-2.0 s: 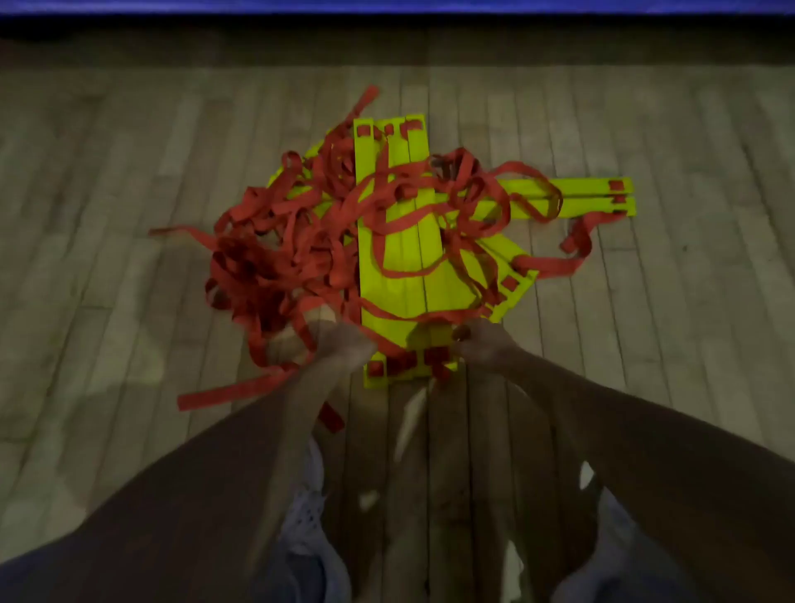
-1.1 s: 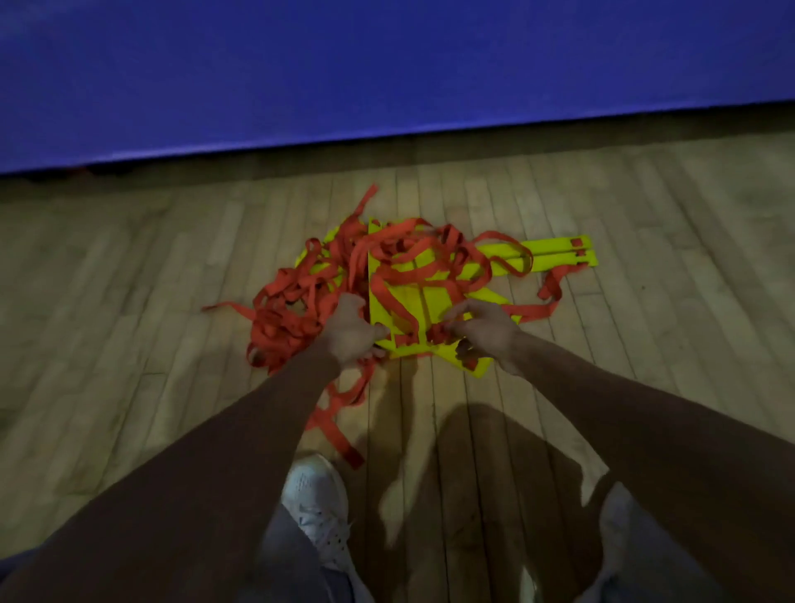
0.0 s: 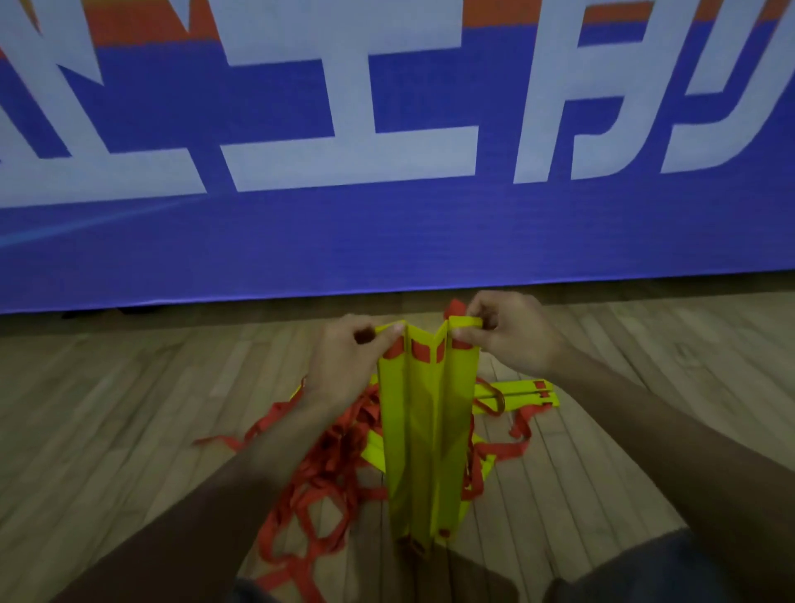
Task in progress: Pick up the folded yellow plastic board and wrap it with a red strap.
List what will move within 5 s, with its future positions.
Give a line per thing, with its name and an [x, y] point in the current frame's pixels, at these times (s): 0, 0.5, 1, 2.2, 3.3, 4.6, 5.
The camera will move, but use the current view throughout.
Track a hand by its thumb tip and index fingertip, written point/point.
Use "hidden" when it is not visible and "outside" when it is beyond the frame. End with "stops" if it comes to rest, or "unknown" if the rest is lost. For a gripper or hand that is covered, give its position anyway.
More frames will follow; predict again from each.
folded yellow plastic slat board: [426, 435] [434, 443] [422, 447] [442, 427] [358, 370] [449, 291] [493, 264]
long red strap: [478, 460] [478, 460] [478, 460] [450, 405] [398, 342] [470, 283] [539, 239]
left hand: [401, 324]/[393, 347] [433, 328]/[432, 309] [445, 366]/[447, 336] [444, 387]/[458, 356] [361, 303]/[345, 294] [416, 357]/[399, 315] [476, 439]/[474, 417]
right hand: [449, 333]/[466, 331] [432, 348]/[441, 338] [445, 349]/[445, 338] [453, 315]/[434, 304] [409, 404]/[421, 416] [421, 310]/[447, 317] [476, 249]/[498, 273]

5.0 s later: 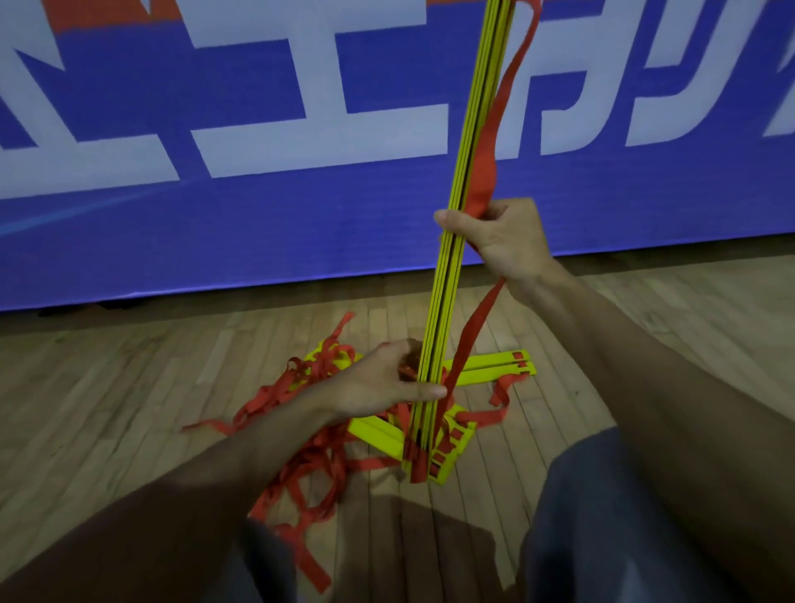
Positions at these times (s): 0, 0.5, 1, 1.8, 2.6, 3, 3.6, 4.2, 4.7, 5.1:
folded yellow plastic slat board: [456, 230] [409, 216] [232, 152] [312, 255] [366, 298] [394, 351] [398, 347] [341, 348] [387, 363] [419, 360]
long red strap: [482, 193] [464, 210] [388, 340] [377, 313] [431, 353] [445, 334] [447, 307] [443, 304] [444, 344] [484, 311]
left hand: [442, 390]/[440, 371] [435, 298]/[432, 292] [333, 251]/[329, 261] [339, 278]/[346, 295] [356, 309]/[375, 320] [362, 343]/[352, 355] [422, 318]/[434, 321] [371, 288]/[373, 293] [416, 322]/[385, 281] [396, 290]/[422, 294]
right hand: [434, 212]/[454, 233] [432, 212]/[430, 248] [353, 365]/[364, 355] [387, 320]/[399, 338] [355, 294]/[388, 288] [382, 248]/[406, 258] [399, 207]/[400, 222] [404, 232]/[410, 268] [382, 233]/[418, 275] [440, 205]/[447, 235]

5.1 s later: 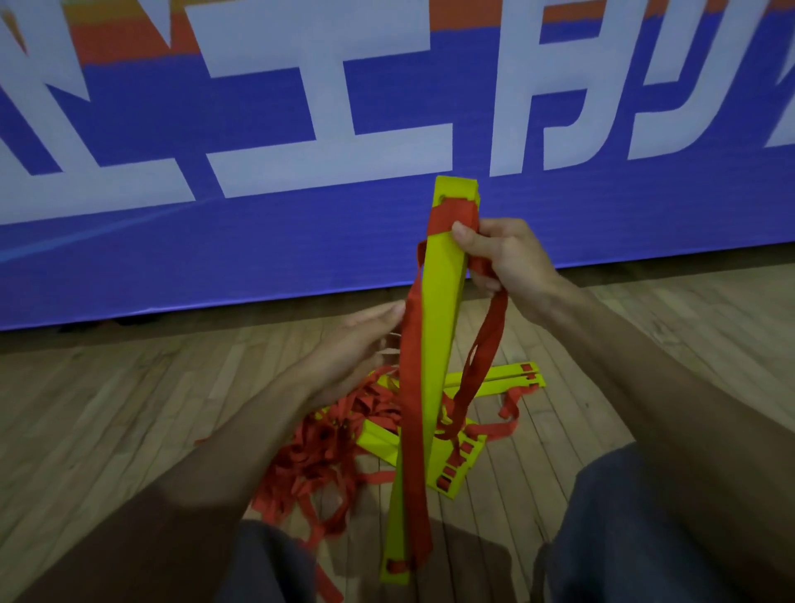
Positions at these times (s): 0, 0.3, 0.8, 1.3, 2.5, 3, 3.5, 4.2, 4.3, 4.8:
folded yellow plastic slat board: [430, 373] [435, 373] [421, 377] [402, 363] [418, 355] [393, 344] [401, 356] [469, 357] [453, 355] [397, 353]
long red strap: [492, 326] [487, 318] [500, 324] [484, 333] [498, 315] [495, 291] [490, 341] [506, 290] [497, 304] [480, 311]
left hand: [406, 306]/[432, 309] [427, 343]/[465, 345] [436, 371]/[439, 351] [426, 346]/[427, 329] [435, 352]/[429, 336] [423, 330]/[408, 314] [431, 348]/[405, 333] [466, 355]/[476, 346] [457, 351]/[468, 349] [418, 346]/[411, 326]
right hand: [447, 225]/[454, 253] [475, 198]/[463, 234] [471, 214]/[460, 251] [437, 227]/[459, 265] [479, 208]/[471, 233] [463, 233]/[454, 252] [436, 238]/[460, 267] [494, 191]/[510, 236] [495, 190]/[486, 238] [458, 237]/[459, 270]

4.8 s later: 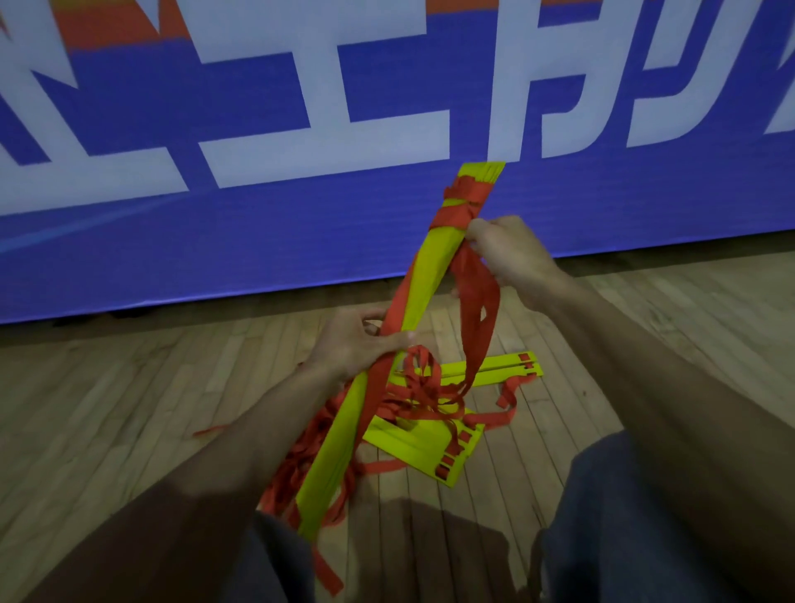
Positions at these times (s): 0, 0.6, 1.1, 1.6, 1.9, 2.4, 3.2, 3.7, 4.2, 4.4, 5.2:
folded yellow plastic slat board: [395, 342] [395, 349] [426, 340] [409, 335] [391, 332] [395, 339] [451, 340] [409, 329] [416, 325] [439, 303] [429, 310]
long red strap: [478, 298] [475, 317] [492, 298] [501, 288] [492, 285] [459, 338] [490, 272] [506, 310] [487, 325] [485, 312] [491, 304]
left hand: [416, 335]/[408, 314] [428, 352]/[407, 308] [424, 319]/[451, 322] [422, 332]/[428, 324] [420, 327]/[413, 310] [419, 349]/[401, 348] [460, 371]/[470, 365] [417, 347]/[407, 327] [422, 341]/[423, 317] [427, 332]/[426, 312] [421, 349]/[447, 347]
right hand: [456, 223]/[457, 257] [439, 235]/[452, 263] [479, 180]/[475, 215] [475, 202]/[468, 251] [455, 246]/[445, 272] [397, 243]/[421, 274] [475, 175]/[456, 224] [482, 217]/[470, 289] [456, 233]/[457, 271] [461, 226]/[461, 260] [465, 203]/[445, 233]

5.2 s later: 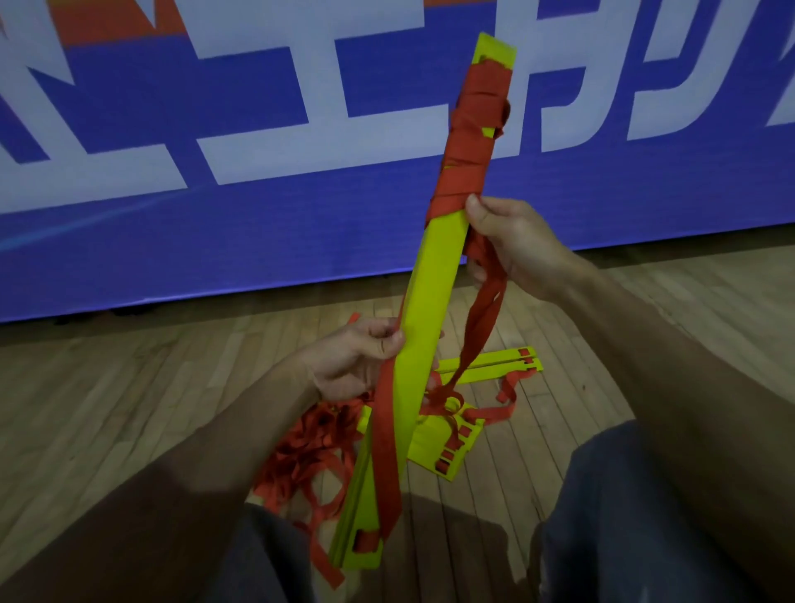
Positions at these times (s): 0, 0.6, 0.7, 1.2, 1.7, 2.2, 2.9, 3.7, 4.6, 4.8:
folded yellow plastic slat board: [426, 305] [409, 296] [409, 295] [422, 287] [419, 294] [412, 290] [444, 308] [406, 317] [446, 296] [435, 301]
long red strap: [488, 298] [490, 311] [485, 316] [488, 293] [489, 296] [465, 311] [490, 314] [480, 321] [474, 307] [476, 305]
left hand: [418, 343]/[445, 342] [426, 333]/[411, 305] [426, 332]/[411, 309] [407, 289]/[433, 302] [415, 333]/[425, 327] [422, 332]/[412, 323] [435, 306]/[434, 305] [420, 346]/[403, 317] [432, 333]/[434, 296] [429, 333]/[456, 327]
right hand: [461, 197]/[442, 228] [439, 227]/[435, 263] [430, 229]/[434, 264] [472, 197]/[453, 224] [464, 203]/[456, 247] [429, 237]/[433, 269] [466, 233]/[466, 260] [448, 255]/[451, 284] [443, 214]/[442, 248] [460, 190]/[440, 240]

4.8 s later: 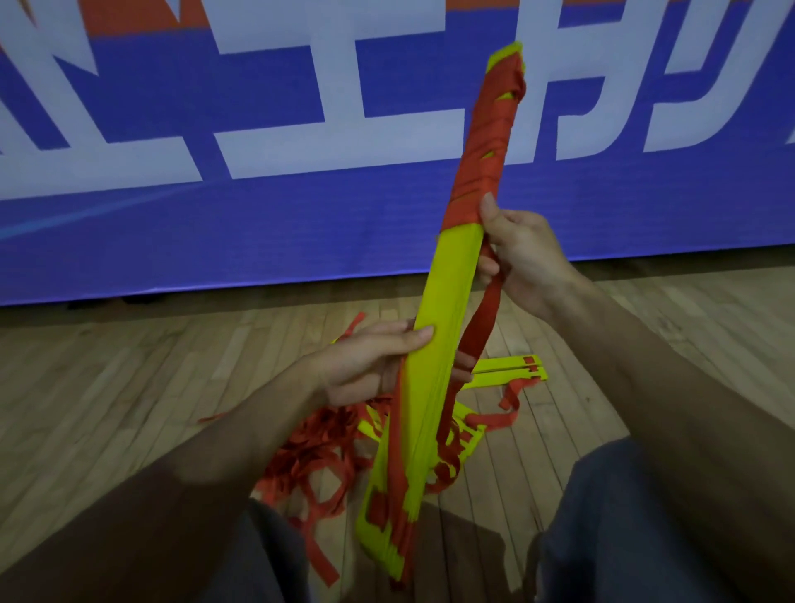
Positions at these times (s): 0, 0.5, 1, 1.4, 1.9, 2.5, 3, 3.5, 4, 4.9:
folded yellow plastic slat board: [445, 305] [433, 302] [449, 309] [439, 298] [428, 295] [440, 278] [440, 257] [401, 270] [414, 273] [427, 228]
long red strap: [486, 311] [500, 328] [481, 303] [472, 262] [482, 314] [472, 322] [458, 322] [451, 322] [458, 340] [452, 314]
left hand: [438, 336]/[464, 332] [429, 351]/[437, 324] [425, 307]/[430, 296] [420, 306]/[441, 310] [429, 304]/[451, 317] [438, 335]/[438, 311] [411, 301]/[446, 303] [397, 341]/[409, 332] [406, 345]/[388, 322] [409, 335]/[429, 321]
right hand: [476, 195]/[453, 244] [464, 233]/[473, 277] [460, 231]/[467, 259] [478, 192]/[446, 223] [469, 206]/[455, 240] [440, 246]/[441, 277] [458, 215]/[429, 239] [406, 241]/[415, 283] [400, 273]/[413, 301] [440, 233]/[421, 232]

